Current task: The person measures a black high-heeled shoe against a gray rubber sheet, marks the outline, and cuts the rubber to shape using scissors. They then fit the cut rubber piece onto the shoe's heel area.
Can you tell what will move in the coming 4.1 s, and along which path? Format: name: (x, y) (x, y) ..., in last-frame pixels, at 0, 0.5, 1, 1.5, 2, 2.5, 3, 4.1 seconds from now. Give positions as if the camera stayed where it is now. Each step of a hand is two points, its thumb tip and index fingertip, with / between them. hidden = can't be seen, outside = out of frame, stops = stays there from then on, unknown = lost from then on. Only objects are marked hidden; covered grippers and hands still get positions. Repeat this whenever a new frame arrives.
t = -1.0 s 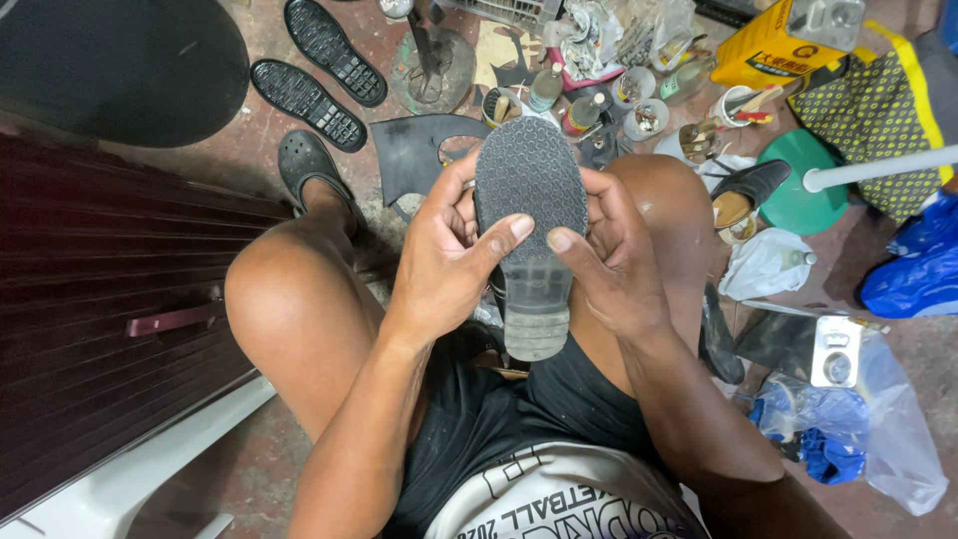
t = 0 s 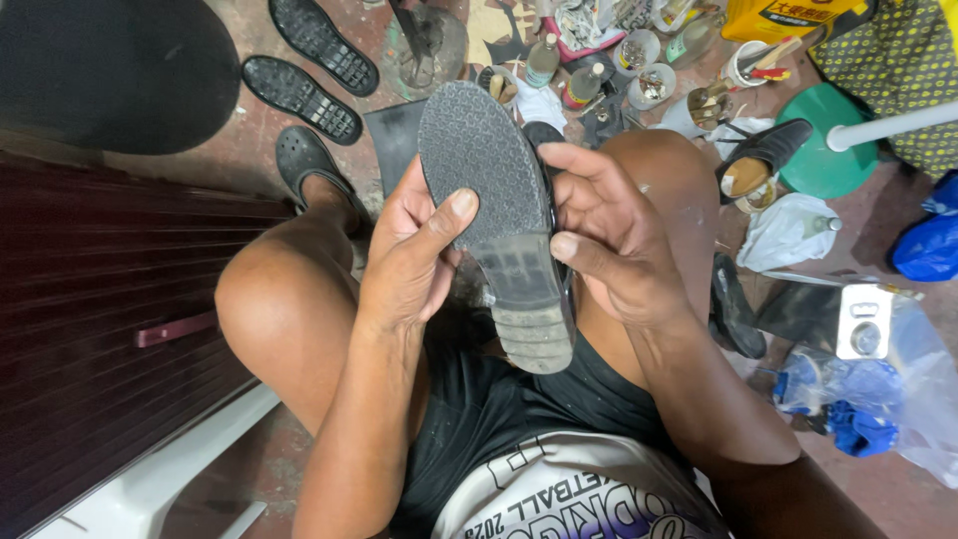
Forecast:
black shoe with gray textured sole: (501, 225) (503, 231) (515, 233) (513, 235) (520, 227) (523, 221) (500, 232) (497, 240)
left hand: (471, 197)/(471, 133) (474, 204)/(417, 99) (487, 208)/(430, 110) (491, 211)/(427, 110) (500, 207)/(444, 112) (509, 249)/(476, 151) (484, 223)/(458, 179) (459, 217)/(436, 204)
right hand: (556, 242)/(544, 151) (554, 229)/(548, 210) (564, 224)/(555, 206) (567, 229)/(556, 207) (550, 236)/(556, 209) (548, 254)/(560, 202) (542, 267)/(554, 212) (537, 281)/(549, 217)

